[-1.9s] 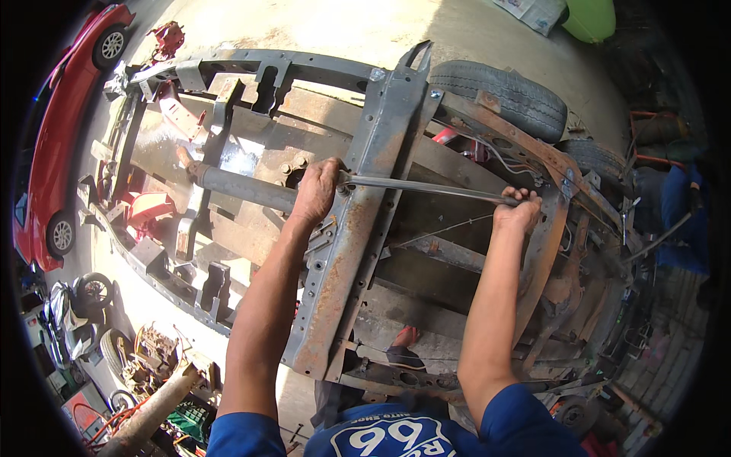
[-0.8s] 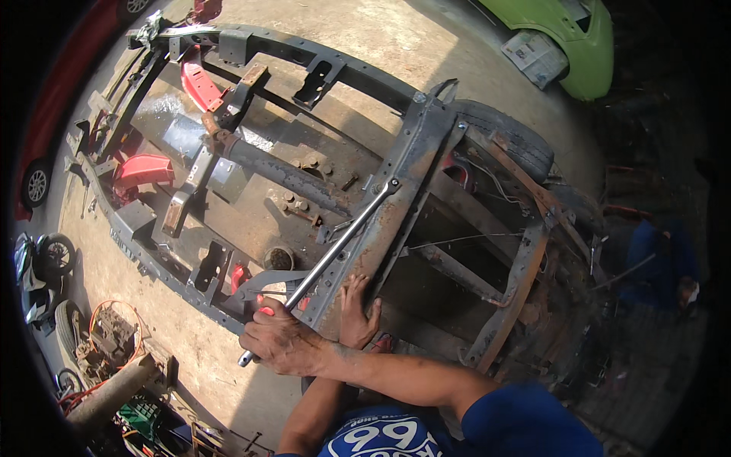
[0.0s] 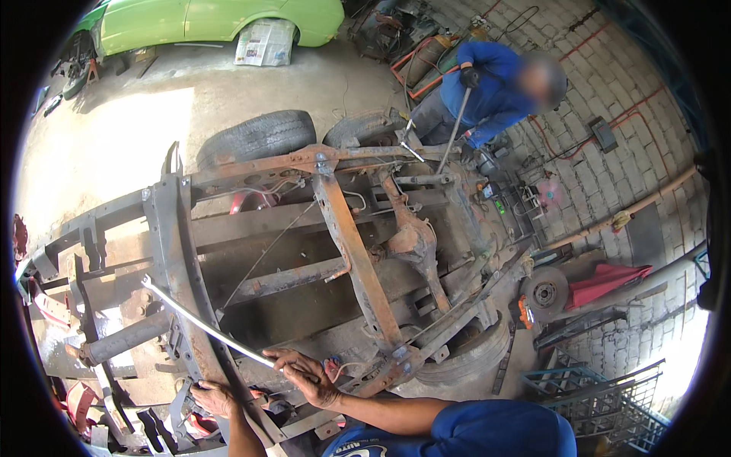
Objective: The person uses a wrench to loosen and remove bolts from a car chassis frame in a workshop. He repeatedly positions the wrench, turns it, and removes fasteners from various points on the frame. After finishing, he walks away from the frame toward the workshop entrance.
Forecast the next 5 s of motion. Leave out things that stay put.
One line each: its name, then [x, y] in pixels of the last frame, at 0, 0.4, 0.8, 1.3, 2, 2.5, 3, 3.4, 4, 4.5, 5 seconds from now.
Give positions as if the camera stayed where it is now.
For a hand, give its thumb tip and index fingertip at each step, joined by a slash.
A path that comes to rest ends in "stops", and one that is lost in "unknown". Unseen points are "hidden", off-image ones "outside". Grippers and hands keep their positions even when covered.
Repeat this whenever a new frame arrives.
long chrome socket wrench: [223, 338] [222, 316] [222, 319] [219, 327] stops
right hand: [284, 371]/[274, 367] [296, 325]/[287, 329] [294, 331]/[283, 332] [293, 341]/[280, 342] [293, 339]/[280, 340] [293, 342]/[278, 345] stops

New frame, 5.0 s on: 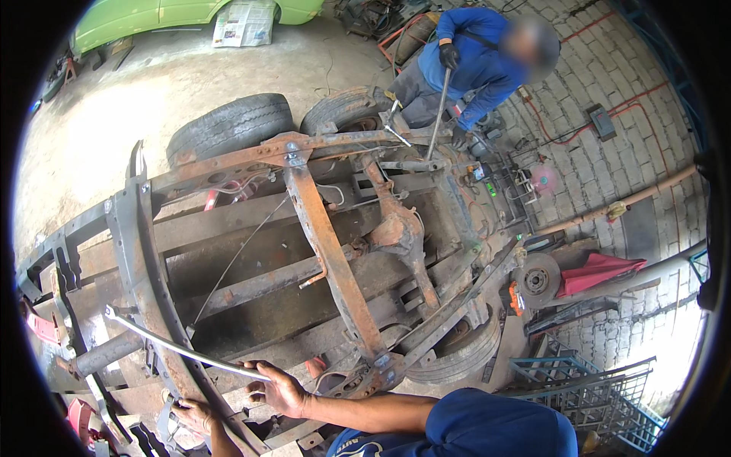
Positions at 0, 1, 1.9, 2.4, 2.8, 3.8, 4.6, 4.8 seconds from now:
long chrome socket wrench: [187, 353] [188, 354] [194, 329] [190, 341] [191, 298] [116, 401] [190, 342] [199, 280]
left hand: [178, 399]/[172, 406] [177, 401]/[174, 404] [113, 320]/[115, 318] [110, 282]/[122, 291] [111, 280]/[128, 290] [138, 311]/[132, 304] [202, 393]/[190, 391] [189, 401]/[186, 400]
right hand: [261, 366]/[246, 366] [262, 366]/[247, 367] [275, 348]/[263, 348] [271, 354]/[258, 356] [274, 270]/[268, 266] outside [270, 371]/[262, 350] [285, 247]/[267, 244]

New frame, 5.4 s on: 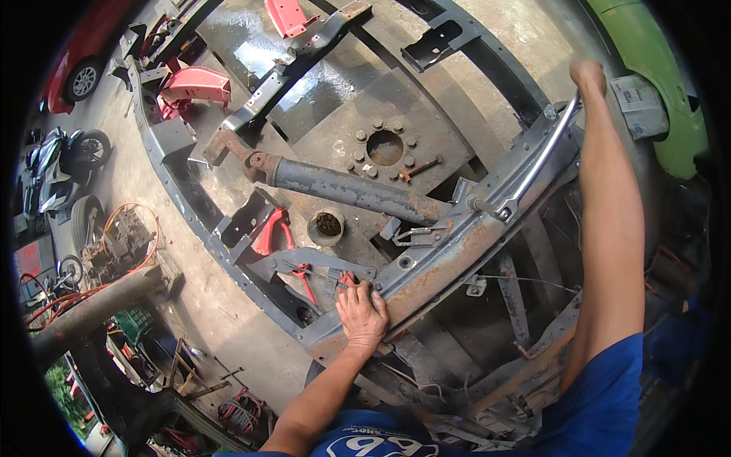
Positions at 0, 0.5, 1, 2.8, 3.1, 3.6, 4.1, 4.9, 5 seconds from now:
long chrome socket wrench: [551, 144] [383, 306] [421, 322] [557, 157] [501, 123] [374, 170] [423, 137] [434, 113] [409, 120]
left hand: [375, 294]/[365, 280] [369, 286]/[363, 277] [487, 249]/[475, 219] [499, 177]/[495, 203] [502, 207]/[494, 212] [411, 239]/[394, 206] [395, 129]/[367, 87] [355, 67]/[351, 56] [339, 93]/[318, 79]
right hand: [573, 64]/[579, 69] [269, 371]/[272, 363] [335, 429]/[341, 421] [608, 106]/[618, 119] outside [318, 153]/[315, 133] [437, 186]/[430, 126] [488, 195]/[490, 191] [490, 188]/[490, 180]

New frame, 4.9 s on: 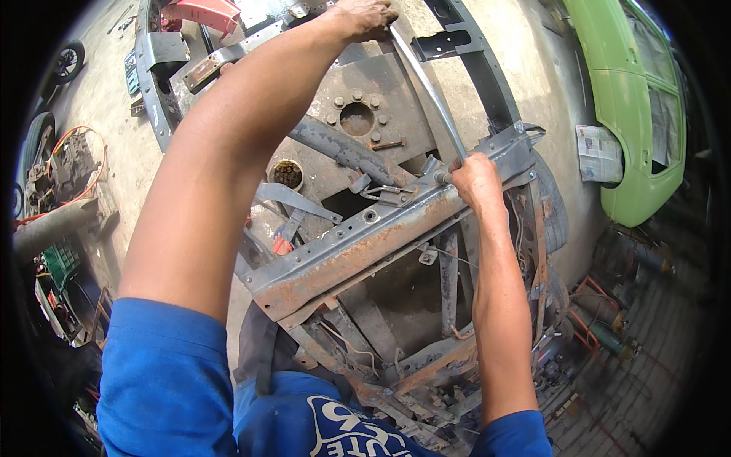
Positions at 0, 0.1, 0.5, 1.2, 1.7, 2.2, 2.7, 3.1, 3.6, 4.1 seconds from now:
long chrome socket wrench: [432, 95] [409, 93] [360, 145] [402, 257] [464, 262] [462, 263] [381, 173] [403, 122] [449, 103] [461, 97]
left hand: [378, 36]/[378, 26] [354, 53]/[341, 35] [304, 149]/[263, 135] [359, 319]/[335, 333] [464, 327]/[454, 342] [438, 342]/[426, 339] [289, 183]/[287, 174] [290, 75]/[294, 73] [398, 8]/[396, 12] [415, 11]/[416, 7]
right hand: [458, 172]/[458, 171] [460, 167]/[460, 161] [457, 177]/[454, 168] [463, 162]/[461, 156] [461, 182]/[460, 179] [472, 176]/[476, 173] [481, 175]/[474, 181] [483, 175]/[471, 183] [491, 177]/[478, 186] [490, 177]/[475, 183]

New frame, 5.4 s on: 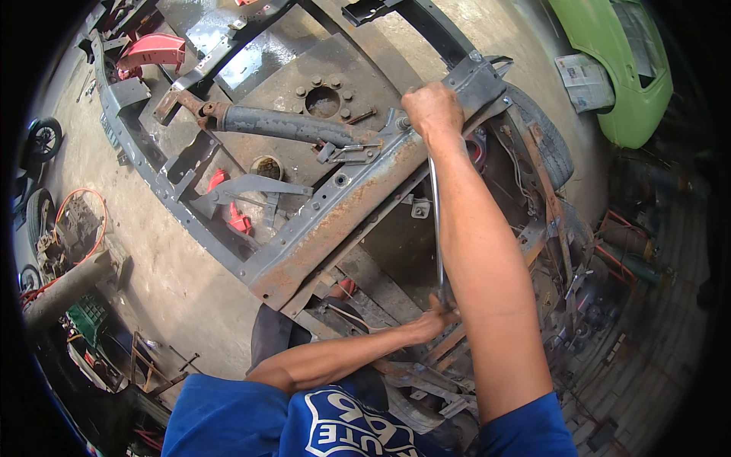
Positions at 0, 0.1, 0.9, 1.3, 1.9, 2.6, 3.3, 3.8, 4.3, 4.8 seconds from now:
long chrome socket wrench: [436, 211] [434, 211] [420, 207] [436, 187] [463, 75] [351, 191] [437, 191] [464, 76] [313, 176] [458, 243]
left hand: [462, 309]/[449, 303] [488, 296]/[477, 296] [426, 231]/[421, 231] [320, 191]/[313, 194] [335, 206]/[329, 208] [308, 255]/[303, 242] [313, 211]/[307, 207] [326, 226]/[318, 219] [319, 215]/[313, 212] [297, 200]/[289, 193]
right hand: [418, 95]/[424, 100] [413, 88]/[422, 95] [464, 286]/[449, 283] [504, 257]/[498, 256] outside [256, 305]/[260, 294] [484, 274]/[485, 259] outside/[503, 8] [207, 247]/[211, 246] [457, 305]/[470, 297]

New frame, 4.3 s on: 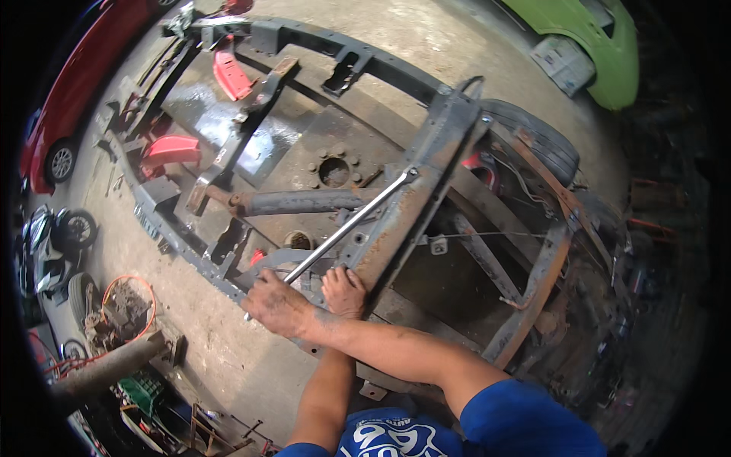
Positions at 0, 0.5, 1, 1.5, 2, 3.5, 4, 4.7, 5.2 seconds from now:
long chrome socket wrench: [332, 240] [468, 266] [458, 119] [318, 220] [466, 267] [406, 254] [451, 276] [499, 247] [501, 110]
left hand: [349, 272]/[343, 271] [328, 263]/[320, 259] [351, 283]/[344, 275] [355, 284]/[345, 272] [338, 272]/[331, 269] [367, 281]/[355, 254] [441, 270]/[448, 257] [485, 246]/[501, 238] [503, 117]/[482, 111]
right hand: [254, 311]/[257, 310] [487, 322]/[498, 312] [484, 71]/[486, 67] [249, 263]/[247, 261] [485, 329]/[491, 318] [365, 341]/[366, 326] [448, 336]/[465, 307] [522, 276]/[525, 266] [503, 321]/[501, 312]

